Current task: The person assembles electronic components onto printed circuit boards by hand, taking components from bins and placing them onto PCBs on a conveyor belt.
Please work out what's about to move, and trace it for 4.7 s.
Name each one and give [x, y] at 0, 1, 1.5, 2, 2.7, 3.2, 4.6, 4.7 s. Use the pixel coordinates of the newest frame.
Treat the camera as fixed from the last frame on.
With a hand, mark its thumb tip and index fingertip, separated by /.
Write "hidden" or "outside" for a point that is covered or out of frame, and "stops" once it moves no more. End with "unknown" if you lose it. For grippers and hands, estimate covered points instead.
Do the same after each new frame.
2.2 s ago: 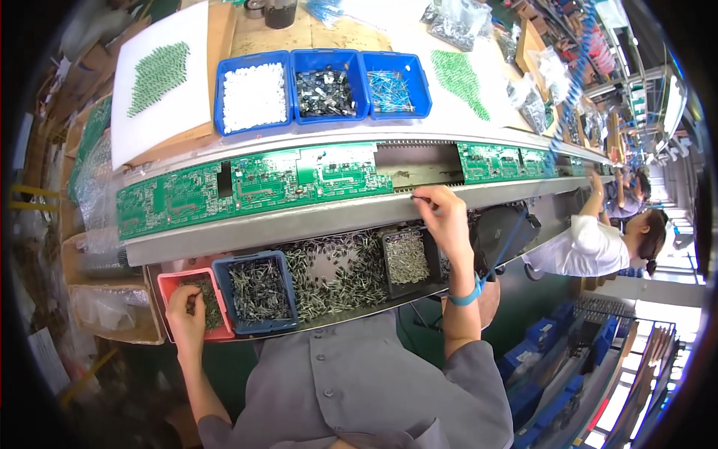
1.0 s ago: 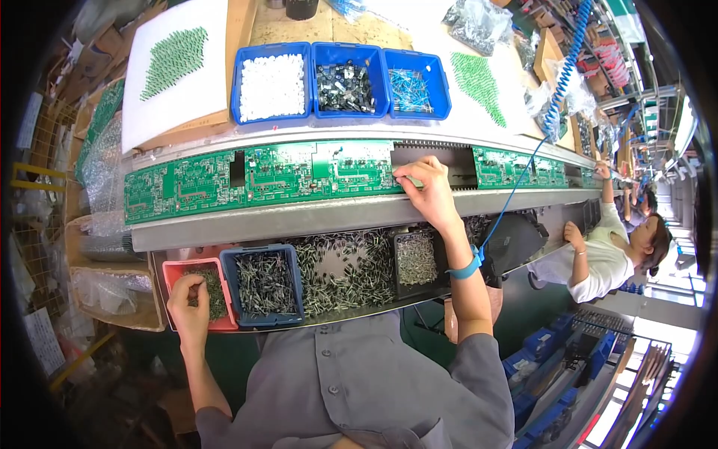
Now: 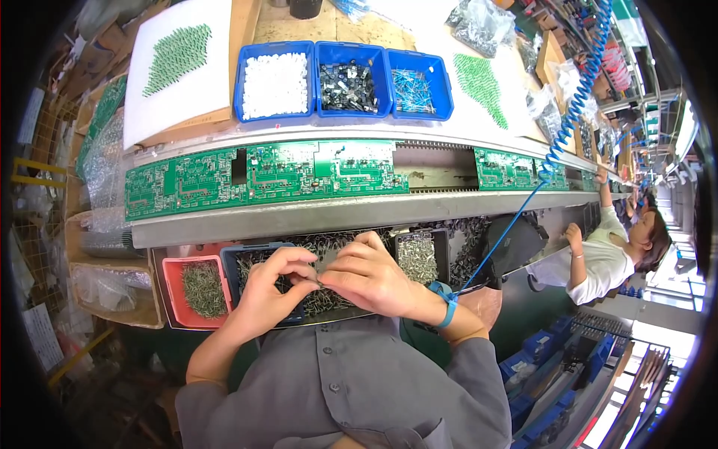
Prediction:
green printed circuit board: [182, 184] [182, 182] [182, 183] [193, 183] [283, 172] [327, 168] [321, 169] [321, 169]
green printed circuit board: [324, 169] [323, 169] [323, 169] [332, 169] [429, 163] [456, 167] stops
left hand: [314, 284]/[310, 256] [141, 206]/[129, 189] [140, 205]/[124, 189] [142, 202]/[130, 187] [211, 193]/[207, 175] [255, 189]/[253, 169] [268, 72]/[266, 71] [270, 77]/[268, 73]
right hand: [329, 289]/[320, 277] [392, 190]/[388, 183] [391, 191]/[388, 183] [392, 191]/[386, 173] [344, 115]/[336, 99] [293, 74]/[292, 77] [343, 146]/[335, 137] [346, 150]/[344, 142]

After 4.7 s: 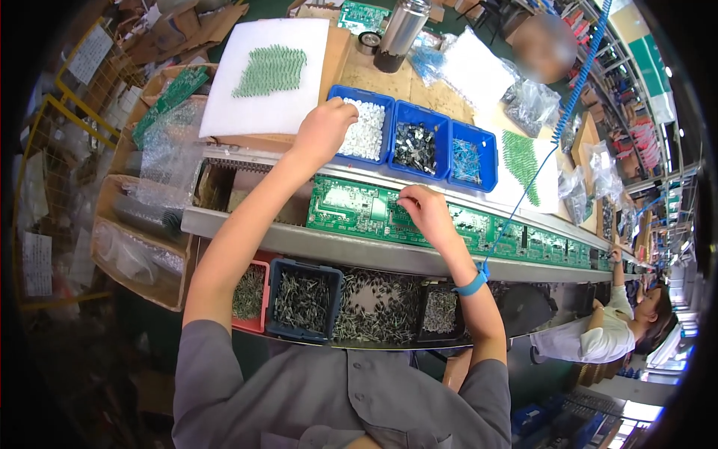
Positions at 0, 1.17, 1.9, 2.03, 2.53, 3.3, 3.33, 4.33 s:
left hand: [352, 119]/[351, 115] [317, 187]/[320, 186] [318, 190]/[320, 186] [319, 193]/[321, 188] [365, 193]/[363, 179] [335, 183]/[336, 179] [331, 179]/[332, 176] [318, 184]/[319, 180]
right hand: [401, 201]/[401, 193] [407, 175]/[403, 170] [414, 147]/[407, 144] [415, 146]/[408, 142] [408, 169]/[405, 165] [408, 153]/[405, 147] [409, 150]/[406, 145] [421, 170]/[416, 162]

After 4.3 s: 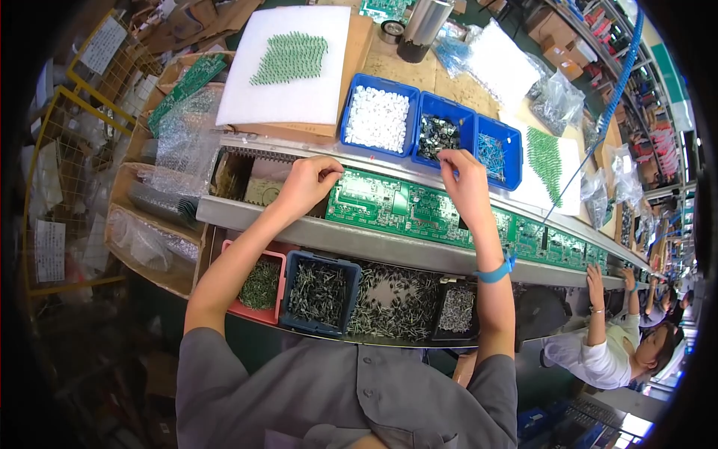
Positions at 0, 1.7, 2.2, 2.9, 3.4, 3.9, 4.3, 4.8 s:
green printed circuit board: [402, 207] [402, 207] [402, 207] [402, 207] [402, 207] [402, 207] [396, 206] [381, 203]
left hand: [338, 175]/[339, 170] [373, 252]/[383, 225] [374, 252]/[383, 225] [374, 252]/[381, 225] [374, 252]/[381, 225] [374, 252]/[383, 224] [368, 252]/[378, 224] [355, 245]/[361, 220]
right hand: [444, 164]/[440, 156] [426, 196]/[421, 190] [424, 197]/[421, 191] [426, 197]/[423, 192] [425, 197]/[422, 192] [421, 196]/[418, 194] [456, 176]/[453, 173] [482, 162]/[483, 156]

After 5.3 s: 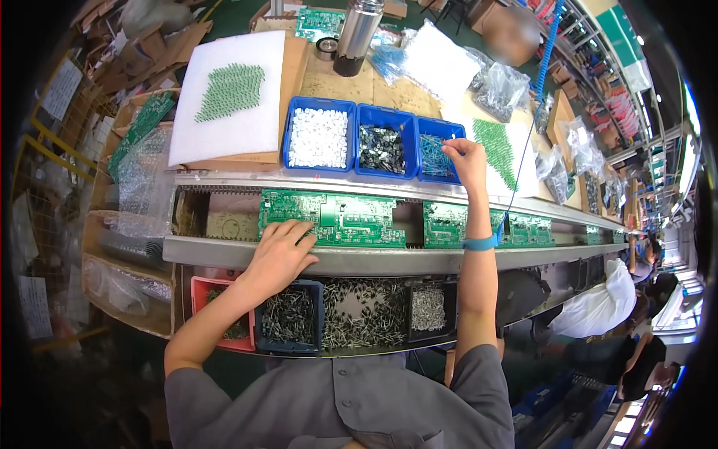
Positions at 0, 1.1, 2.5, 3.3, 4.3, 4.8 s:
left hand: [312, 260]/[313, 238] [337, 240]/[340, 236] [293, 203]/[297, 197] [278, 193]/[277, 185] [275, 190]/[272, 185] [274, 192]/[273, 189]
right hand: [443, 147]/[444, 144] [380, 225]/[375, 221] [354, 195]/[352, 189] [353, 200]/[351, 196] stops

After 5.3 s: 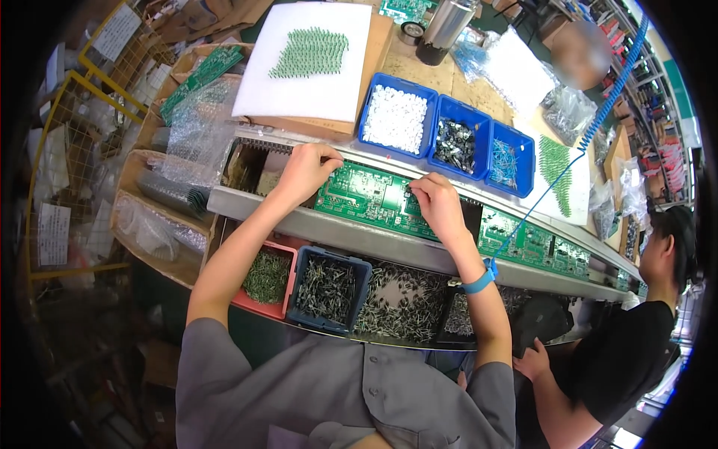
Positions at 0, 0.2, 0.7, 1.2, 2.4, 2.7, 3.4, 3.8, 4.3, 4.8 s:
left hand: [338, 162]/[337, 158] [337, 163]/[337, 158] [338, 161]/[337, 158] [337, 164]/[337, 162] [295, 75]/[295, 74] [359, 148]/[359, 143] [387, 209]/[385, 205] [388, 210]/[386, 206] [396, 256]/[399, 248] [381, 315]/[383, 312]

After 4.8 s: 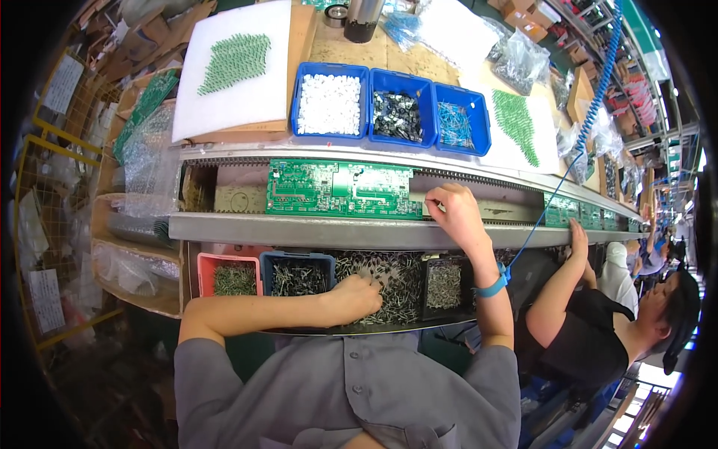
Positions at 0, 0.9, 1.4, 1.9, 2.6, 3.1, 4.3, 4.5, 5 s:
left hand: [363, 304]/[364, 301] [347, 255]/[341, 246] [287, 187]/[291, 181] [290, 185]/[297, 173] [279, 189]/[281, 181] [281, 181]/[280, 176] [283, 179]/[282, 172] [284, 180]/[283, 172] [369, 303]/[378, 294]
right hand: [432, 202]/[432, 202] [421, 229]/[422, 218] [375, 292]/[372, 288] [379, 295]/[375, 292] [382, 294]/[377, 293] [384, 293]/[372, 285] [384, 292]/[371, 280] [385, 289]/[373, 279] [406, 213]/[400, 209]

